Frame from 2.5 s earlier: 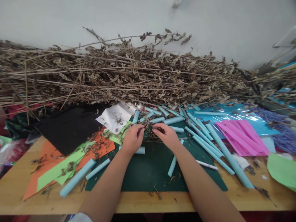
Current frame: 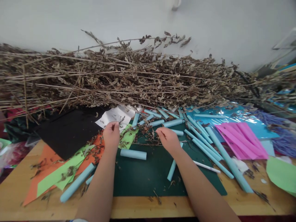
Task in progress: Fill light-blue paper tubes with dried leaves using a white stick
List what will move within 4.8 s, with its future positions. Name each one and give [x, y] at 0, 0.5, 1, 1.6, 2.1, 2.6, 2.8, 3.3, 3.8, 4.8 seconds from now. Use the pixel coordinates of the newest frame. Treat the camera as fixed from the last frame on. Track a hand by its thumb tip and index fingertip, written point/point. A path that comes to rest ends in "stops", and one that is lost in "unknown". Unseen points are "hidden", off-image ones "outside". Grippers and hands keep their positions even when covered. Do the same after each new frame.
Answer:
clump of dried leaves: [149, 132] [149, 132] [154, 136] [159, 132] [155, 132] [149, 135] [150, 136] [168, 124] [147, 170] hidden
left hand: [118, 123]/[119, 123] [126, 127]/[126, 130] [124, 124]/[123, 125] [151, 140]/[152, 134] [148, 139]/[149, 139] [148, 139]/[149, 138] [150, 140]/[149, 138] [149, 135]/[150, 134] [160, 163]/[162, 151] [173, 168]/[176, 149]
right hand: [158, 130]/[155, 133] [167, 124]/[163, 126] [157, 138]/[158, 136] [159, 131]/[159, 127] [158, 129]/[159, 125] [152, 136]/[149, 132] [151, 138]/[149, 132] [173, 122]/[175, 119] [152, 158]/[149, 152] [191, 184]/[167, 168]

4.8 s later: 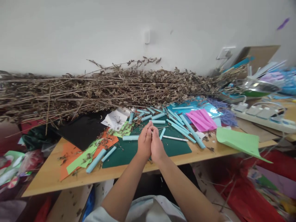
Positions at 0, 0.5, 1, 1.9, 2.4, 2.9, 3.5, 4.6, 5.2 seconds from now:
light-blue paper tube: [131, 138] [131, 138] [131, 138] [131, 138] [131, 138] [131, 138] [131, 138] [140, 136] [143, 142]
clump of dried leaves: hidden hidden hidden hidden hidden hidden [151, 136] hidden [160, 132]
left hand: [150, 129]/[152, 122] [140, 125]/[142, 118] [141, 124]/[143, 119] [136, 122]/[141, 117] [137, 124]/[142, 118] [142, 123]/[147, 118] [136, 124]/[140, 118] [140, 139]/[142, 134] [144, 146]/[145, 141]
right hand: [156, 130]/[148, 130] [147, 129]/[141, 119] [145, 124]/[141, 116] [147, 128]/[142, 113] [146, 128]/[141, 115] [151, 125]/[147, 114] [162, 123]/[152, 118] [166, 122]/[163, 125] [164, 121]/[159, 120]

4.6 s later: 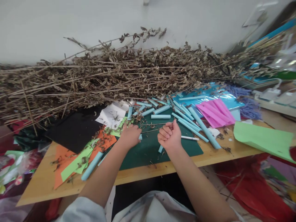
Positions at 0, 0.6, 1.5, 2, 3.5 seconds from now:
light-blue paper tube: [140, 138] [144, 149] [143, 151] [145, 150] [142, 143]
clump of dried leaves: hidden [166, 138] [142, 148] hidden hidden
left hand: [140, 140]/[142, 134] [144, 153]/[146, 146] [147, 154]/[148, 146] [149, 154]/[150, 145] [150, 148]/[145, 147]
right hand: [172, 121]/[169, 126] [170, 123]/[164, 122] [146, 152]/[144, 151] [149, 154]/[145, 153] [173, 135]/[166, 132]

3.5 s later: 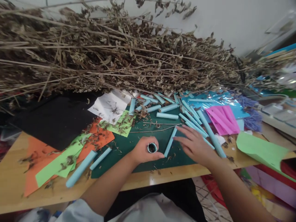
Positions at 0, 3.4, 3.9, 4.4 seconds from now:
white stick: hidden [198, 132] [190, 121] [212, 120]
left hand: [164, 157]/[155, 151] [158, 157]/[155, 154] stops
right hand: [186, 140]/[177, 136] [158, 142]/[159, 141] [158, 148]/[156, 150] [167, 134]/[164, 136]

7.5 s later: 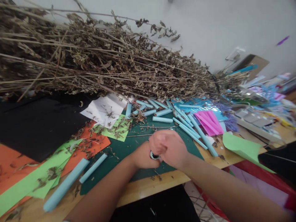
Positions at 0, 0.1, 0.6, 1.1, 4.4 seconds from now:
light-blue paper tube: [154, 155] [155, 155] [155, 155] [154, 159] [151, 161]
white stick: [155, 156] [157, 153] [174, 156] hidden hidden
left hand: [159, 161]/[160, 159] [160, 161]/[160, 159] [161, 161]/[157, 160] [163, 159]/[158, 159] [152, 138]/[161, 158]
right hand: [160, 138]/[171, 152] [167, 133]/[175, 148] [211, 133]/[206, 151] unknown

